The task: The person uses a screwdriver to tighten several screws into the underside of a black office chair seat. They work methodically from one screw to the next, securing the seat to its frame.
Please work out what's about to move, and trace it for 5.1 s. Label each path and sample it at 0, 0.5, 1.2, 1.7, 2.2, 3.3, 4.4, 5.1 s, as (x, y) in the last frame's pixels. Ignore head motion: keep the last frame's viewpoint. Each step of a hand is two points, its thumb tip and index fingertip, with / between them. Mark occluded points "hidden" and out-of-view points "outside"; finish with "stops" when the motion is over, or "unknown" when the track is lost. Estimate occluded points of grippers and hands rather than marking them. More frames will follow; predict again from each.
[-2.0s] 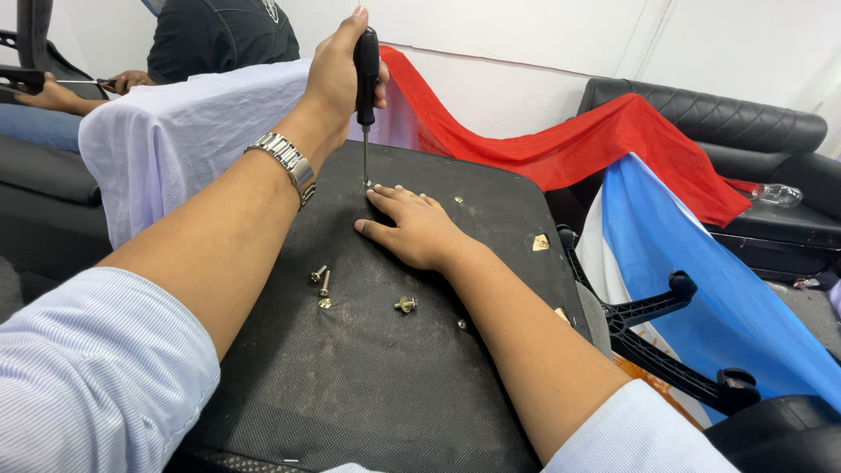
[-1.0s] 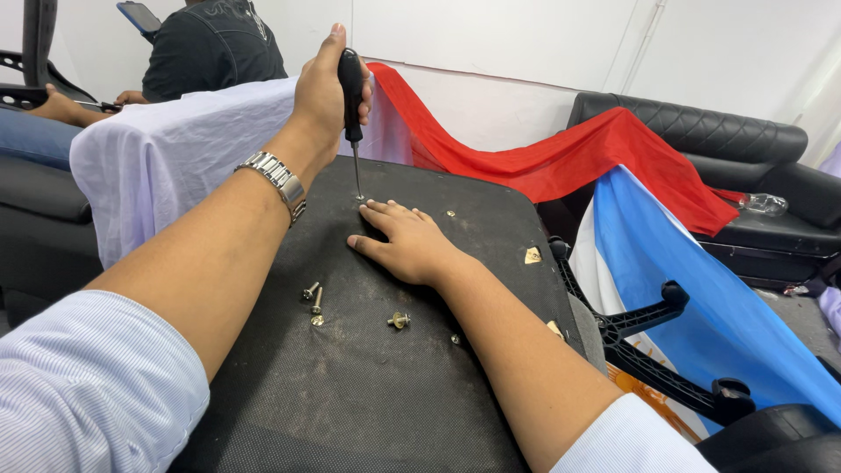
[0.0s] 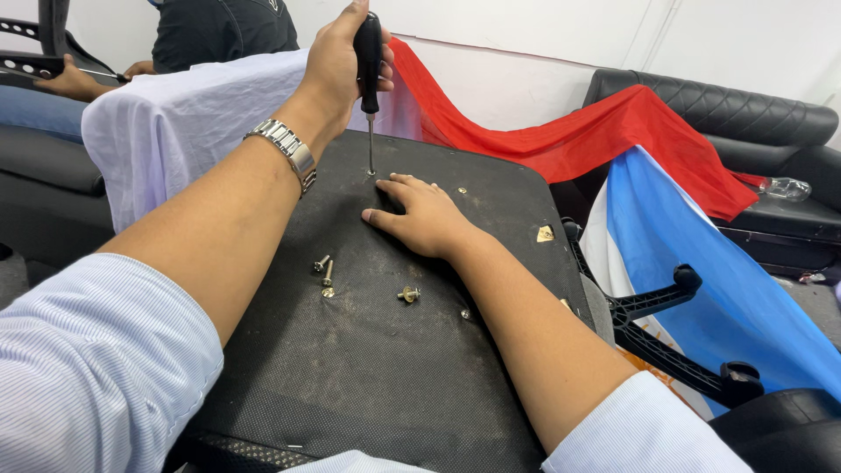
left hand: outside/(384, 42) (376, 0)/(395, 44) (365, 5)/(379, 39) (363, 6)/(385, 34) (362, 8)/(384, 35) (360, 14)/(376, 47) (355, 4)/(382, 41) (355, 3)/(383, 44)
right hand: (368, 217)/(383, 183) (368, 217)/(384, 183) (368, 217)/(383, 182) (405, 158)/(418, 150) (387, 206)/(400, 185) (421, 203)/(428, 185) (418, 207)/(435, 190) (419, 207)/(436, 189)

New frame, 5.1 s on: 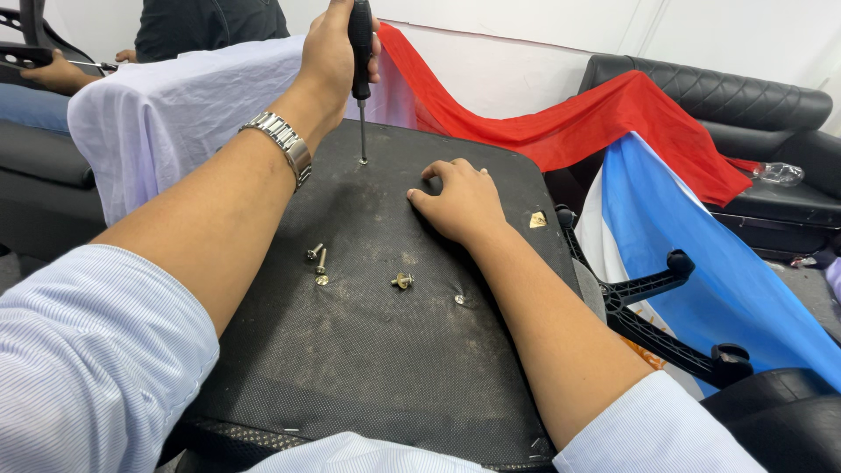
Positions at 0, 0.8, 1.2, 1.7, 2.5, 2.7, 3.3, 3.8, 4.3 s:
black-handled screwdriver: (361, 79) (361, 81) (359, 79) (357, 80) (349, 79) (356, 80) (420, 92) stops
small silver screw: (364, 162) (363, 161) (363, 161) (363, 160) (363, 162) (369, 163) (422, 168) (417, 170) (415, 170)
left hand: outside/(373, 29) outside/(371, 35) outside/(370, 30) outside/(365, 26) outside/(348, 19) outside/(355, 25) (403, 6)/(434, 47) (405, 4)/(423, 45) (407, 7)/(424, 50)
right hand: (413, 196)/(430, 178) (417, 193)/(433, 175) (415, 194)/(433, 178) (416, 194)/(432, 181) (411, 199)/(427, 183) (415, 202)/(432, 183) (454, 210)/(475, 191) stops

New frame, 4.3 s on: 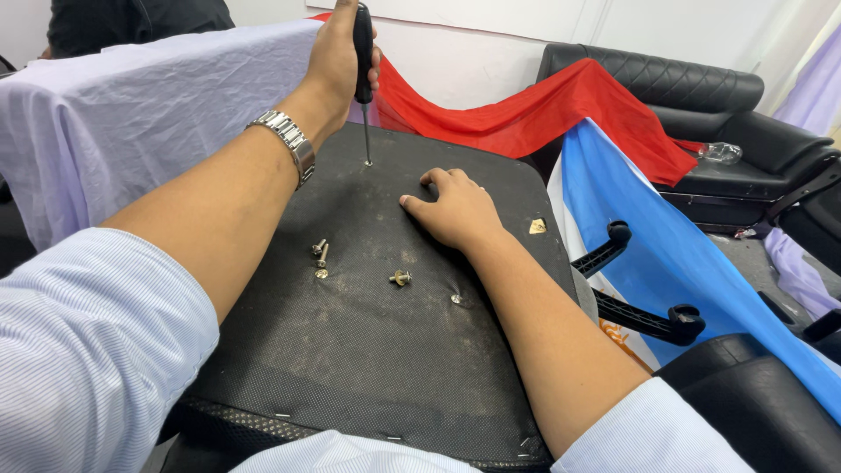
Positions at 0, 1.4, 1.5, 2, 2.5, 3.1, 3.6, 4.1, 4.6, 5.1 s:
left hand: outside/(367, 37) outside/(393, 31) outside/(393, 32) outside/(393, 32) outside/(389, 32) outside/(391, 29) outside/(387, 27) outside/(388, 30) outside/(382, 29) (380, 9)/(395, 32)

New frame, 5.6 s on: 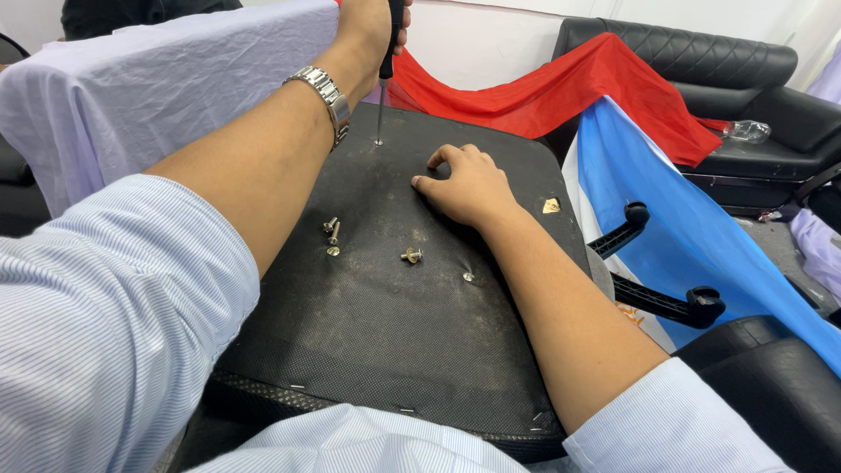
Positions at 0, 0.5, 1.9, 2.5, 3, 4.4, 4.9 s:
left hand: outside/(403, 9) outside/(413, 11) outside/(411, 17) outside/(387, 16) outside/(379, 13) outside/(402, 8) outside/(398, 9)

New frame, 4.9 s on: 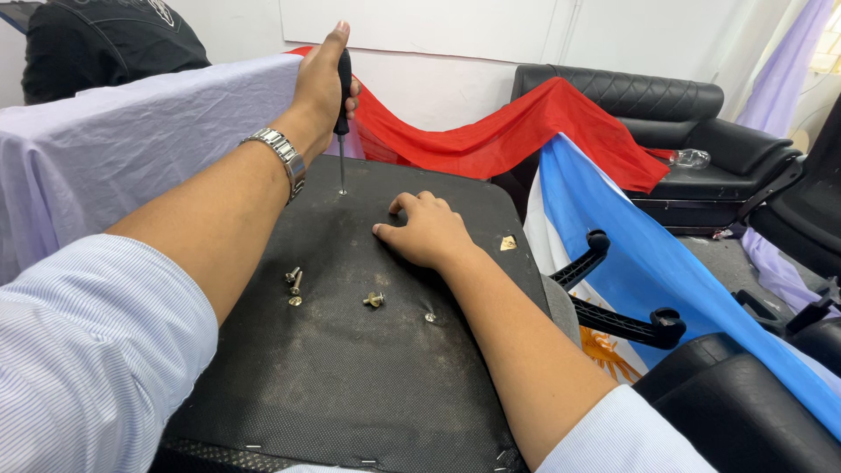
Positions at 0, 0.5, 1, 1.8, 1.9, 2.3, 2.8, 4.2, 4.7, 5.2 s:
left hand: (340, 26)/(352, 69) (326, 23)/(349, 65) (346, 26)/(363, 68) (339, 27)/(358, 73) (339, 28)/(352, 71) (326, 26)/(349, 68) (319, 24)/(342, 66) (336, 29)/(352, 65) (328, 29)/(353, 72) (320, 26)/(348, 72)

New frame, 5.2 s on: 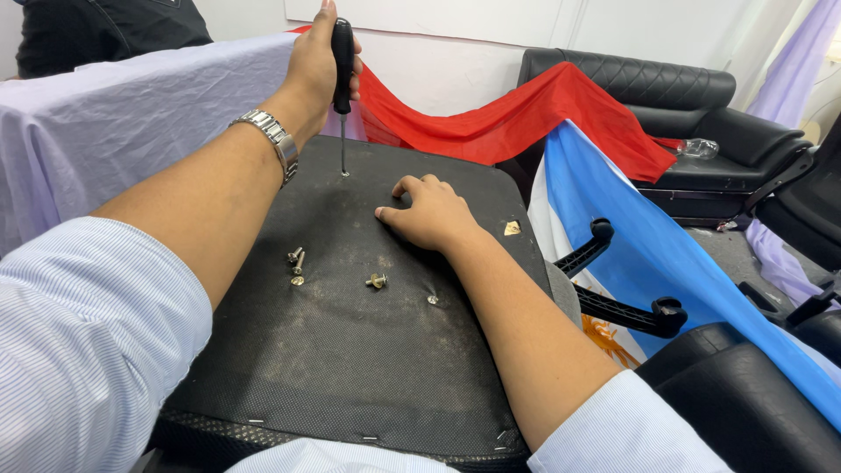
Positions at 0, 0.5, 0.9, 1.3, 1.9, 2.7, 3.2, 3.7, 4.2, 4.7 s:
left hand: (325, 1)/(353, 51) (315, 5)/(340, 60) (322, 3)/(340, 46) (330, 4)/(348, 49) outside/(347, 51) outside/(333, 46) (340, 3)/(359, 60) (339, 3)/(364, 53) (348, 1)/(363, 47) outside/(350, 38)

